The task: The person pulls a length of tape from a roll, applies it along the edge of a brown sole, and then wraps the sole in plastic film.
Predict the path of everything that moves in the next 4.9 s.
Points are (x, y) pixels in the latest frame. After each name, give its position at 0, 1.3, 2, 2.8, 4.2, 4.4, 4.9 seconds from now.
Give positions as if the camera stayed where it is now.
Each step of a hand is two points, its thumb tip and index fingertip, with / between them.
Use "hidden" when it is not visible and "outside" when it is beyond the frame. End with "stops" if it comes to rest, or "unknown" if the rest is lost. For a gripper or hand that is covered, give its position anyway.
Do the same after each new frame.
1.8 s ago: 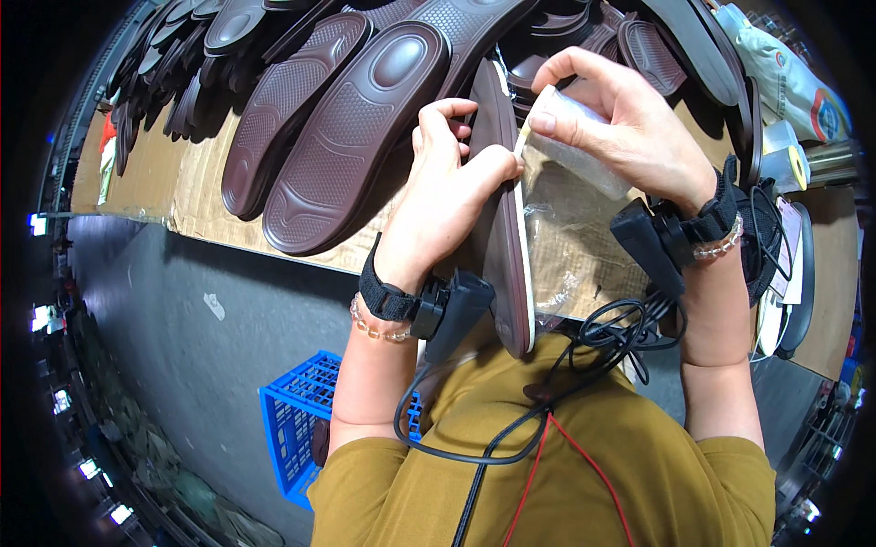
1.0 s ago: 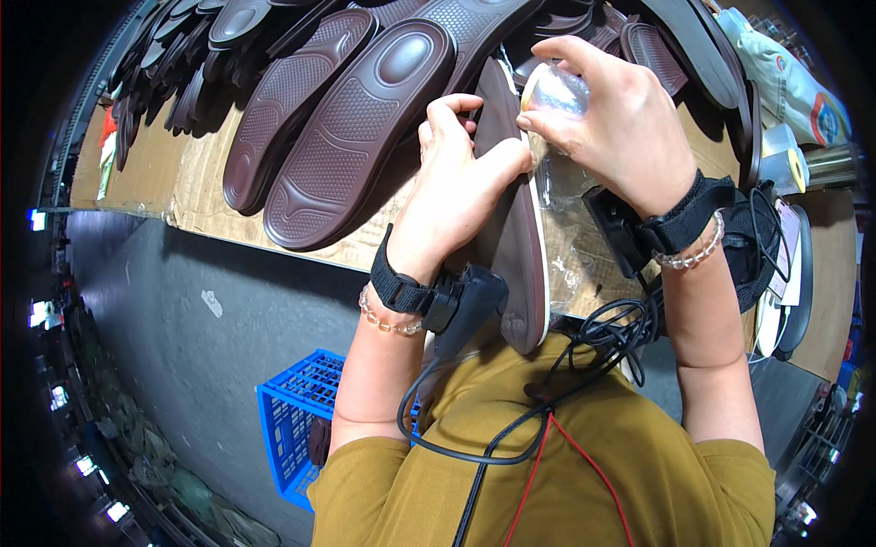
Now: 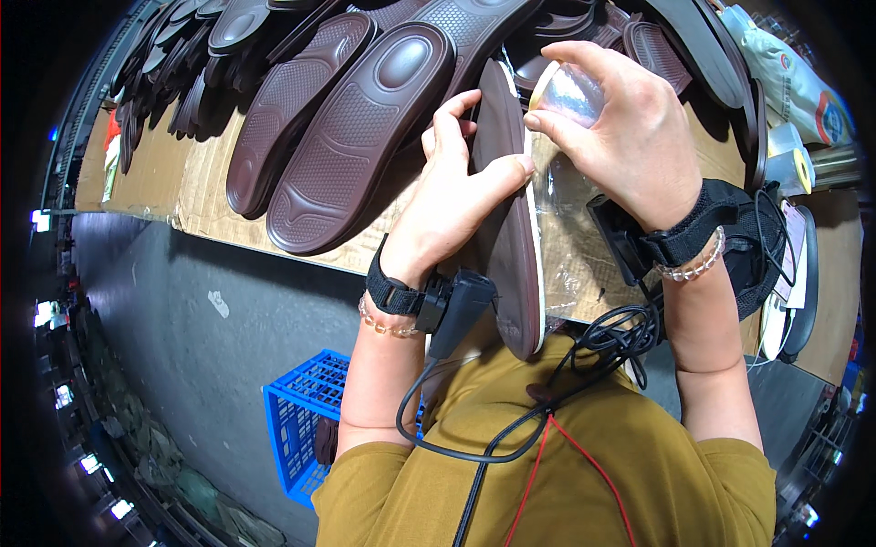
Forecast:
brown sole with white edge: (515, 219) (517, 216) (518, 207) (513, 214) (525, 242) (529, 249) (524, 253)
roll of clear plastic film: (572, 97) (553, 98) (573, 96) (552, 70) (577, 119) (584, 123) (571, 137)
left hand: (529, 168)/(470, 102) (521, 146)/(462, 101) (514, 141)/(468, 101) (515, 144)/(475, 101) (542, 185)/(493, 71) (547, 198)/(495, 68) (538, 205)/(471, 70)
right hand: (543, 111)/(556, 52) (522, 112)/(536, 58) (527, 93)/(540, 47) (518, 87)/(521, 29) (550, 144)/(526, 56) (547, 157)/(516, 76) (537, 171)/(564, 122)

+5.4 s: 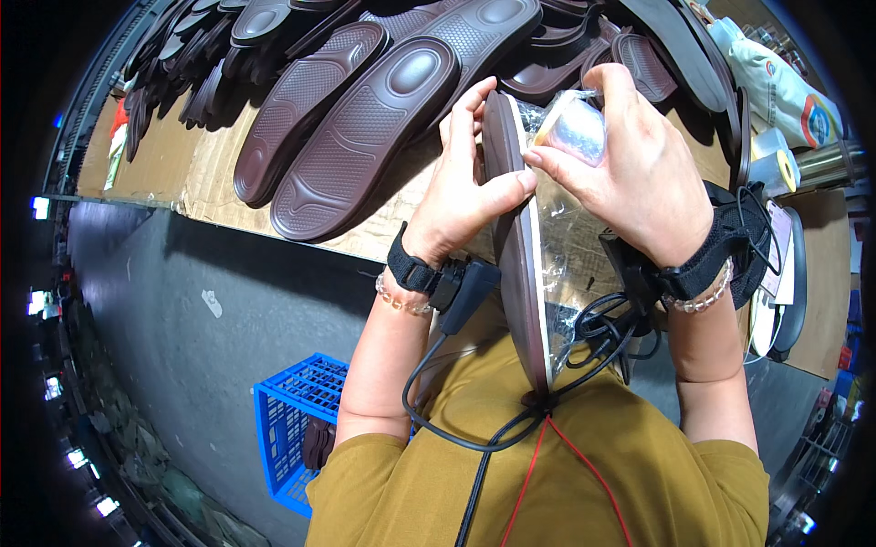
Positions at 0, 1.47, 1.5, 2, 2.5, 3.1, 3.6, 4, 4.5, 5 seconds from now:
brown sole with white edge: (520, 238) (506, 253) (506, 253) (506, 251) (522, 257) stops
roll of clear plastic film: (575, 130) (542, 143) (540, 143) (550, 140) (577, 140) (567, 110) (557, 113) (553, 114) stops
left hand: (533, 186)/(487, 80) (510, 123)/(495, 111) (509, 124)/(494, 110) (495, 91)/(494, 108) (534, 197)/(488, 104) (533, 210)/(487, 107) stops
right hand: (536, 151)/(585, 86) (503, 165)/(550, 82) (501, 166)/(546, 82) (513, 168)/(542, 111) (548, 166)/(562, 119) (532, 133)/(559, 80) (526, 135)/(549, 81) stops

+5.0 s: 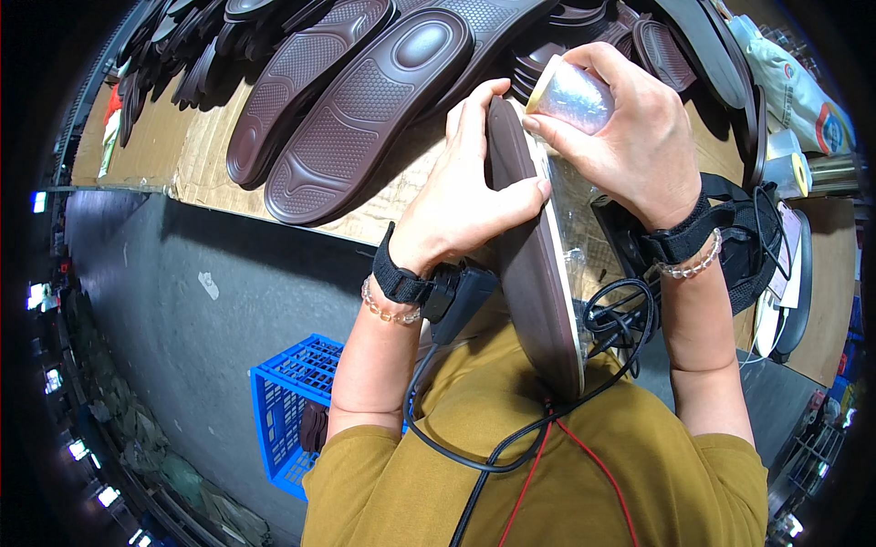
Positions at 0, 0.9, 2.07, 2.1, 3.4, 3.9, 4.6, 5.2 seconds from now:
brown sole with white edge: (532, 249) (542, 254) (549, 271) (548, 272) (547, 275) (549, 287) (545, 285) (422, 263)
roll of clear plastic film: (571, 96) (618, 106) (648, 120) (646, 118) (634, 125) (632, 127) (707, 71) (745, 127)
left hand: (541, 194)/(499, 86) (553, 160)/(539, 79) (560, 186)/(547, 94) (560, 186)/(547, 95) (558, 167)/(555, 125) (579, 167)/(559, 134) (549, 201)/(577, 151) (270, 160)/(263, 115)
right hand: (538, 114)/(568, 67) (577, 144)/(596, 61) (602, 147)/(632, 71) (601, 147)/(631, 71) (588, 144)/(616, 71) (576, 151)/(610, 87) (762, 75)/(707, 30) (741, 139)/(748, 105)

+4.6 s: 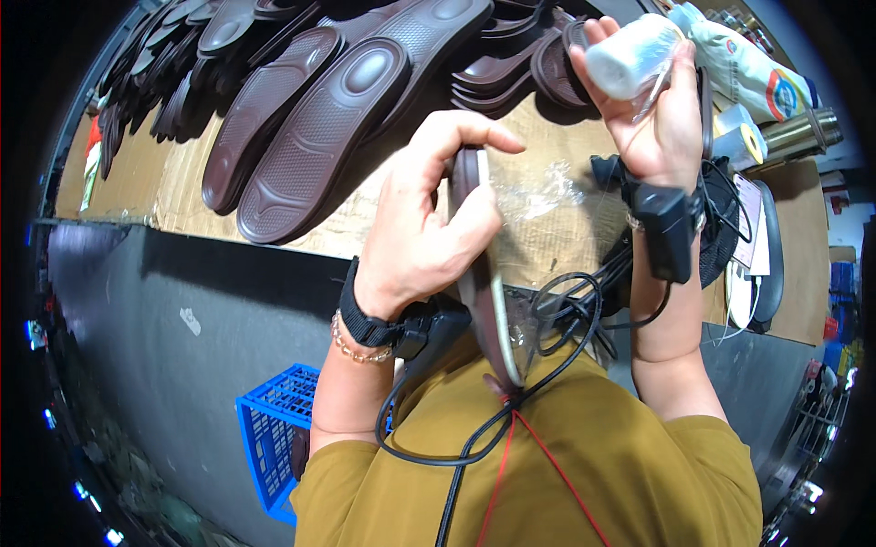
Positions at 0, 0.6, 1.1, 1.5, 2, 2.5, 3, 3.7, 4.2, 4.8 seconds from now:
brown sole with white edge: (485, 271) (378, 269) (472, 221) (482, 229) (487, 227) (491, 228) (475, 238) (479, 218) (488, 211) (506, 215)
roll of clear plastic film: (634, 56) (688, 107) (666, 110) stops
left hand: (478, 193)/(500, 146) (238, 183)/(232, 144) (339, 172)/(325, 144) (347, 176)/(346, 151) (348, 172)/(353, 146) (359, 184)/(348, 152) (359, 213)/(331, 176) outside (299, 121)/(375, 45) (486, 156)/(469, 141)
right hand: (688, 47)/(630, 17) (684, 119)/(688, 85) (751, 86)/(697, 96) (734, 474)/(710, 491) (727, 422)/(665, 376) (731, 390)/(598, 289) (555, 306)/(548, 169) (568, 263)/(543, 140) (565, 248)/(557, 171) (561, 257)/(560, 214)

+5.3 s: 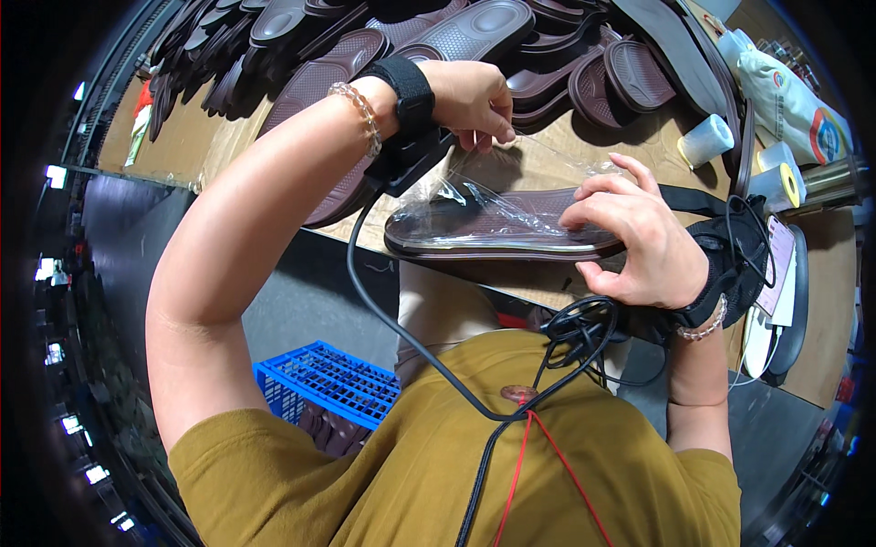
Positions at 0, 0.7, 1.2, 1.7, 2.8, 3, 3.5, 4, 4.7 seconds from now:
brown sole with white edge: (506, 228) (511, 227) (521, 231) (525, 234) (527, 225) (526, 225) (523, 222) (526, 224) (528, 205)
left hand: (508, 139)/(492, 140) (449, 161)/(441, 149) (444, 154)/(461, 141) (421, 208)/(454, 205) (384, 216)/(393, 196) (399, 211)/(405, 193) (407, 214)/(401, 196) (486, 173)/(463, 167) (501, 151)/(493, 139)
right hand: (589, 260)/(578, 229) (595, 251)/(579, 227) (616, 245)/(596, 224) (627, 237)/(605, 216) (635, 226)/(614, 203) (633, 225)/(614, 202) (631, 223)/(610, 201) (633, 228)/(609, 203) (624, 224)/(606, 202)

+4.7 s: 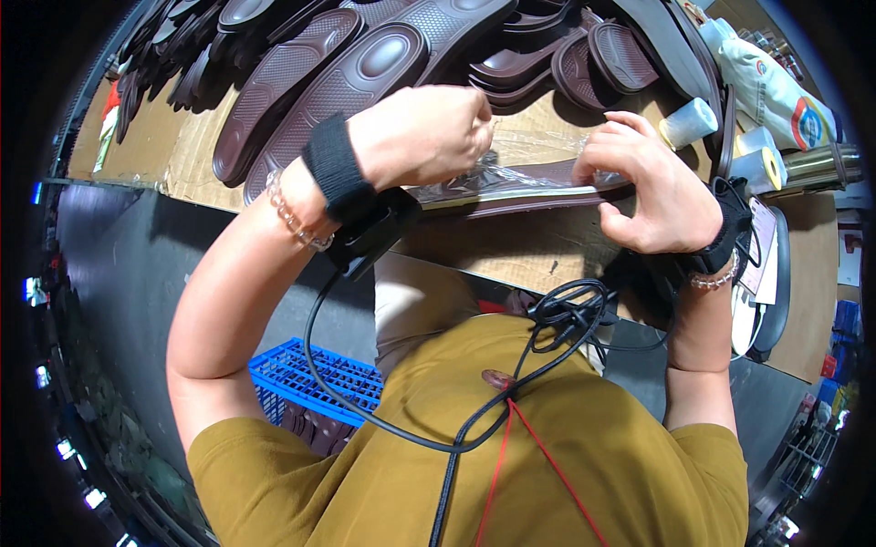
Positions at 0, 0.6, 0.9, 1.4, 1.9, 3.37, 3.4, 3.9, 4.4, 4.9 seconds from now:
brown sole with white edge: (509, 189) (510, 209) (529, 205) (527, 204) (531, 205) (534, 226) (534, 226) (532, 240) (533, 249) (529, 246)
left hand: (479, 133)/(469, 121) (507, 176)/(510, 166) (529, 248)/(528, 187) (571, 185)/(540, 175) (602, 137)/(577, 158) (569, 194)/(547, 195) (569, 198)/(547, 199) (568, 210)/(549, 205) (572, 218)/(550, 211) (562, 223)/(540, 206)
right hand: (610, 206)/(591, 183) (607, 236)/(588, 212) (598, 222)/(585, 183) (605, 232)/(630, 216) (607, 231)/(622, 208) (619, 245)/(631, 231) (619, 246)/(633, 232) (589, 167)/(599, 145) (591, 135)/(609, 131) (578, 127)/(583, 120)

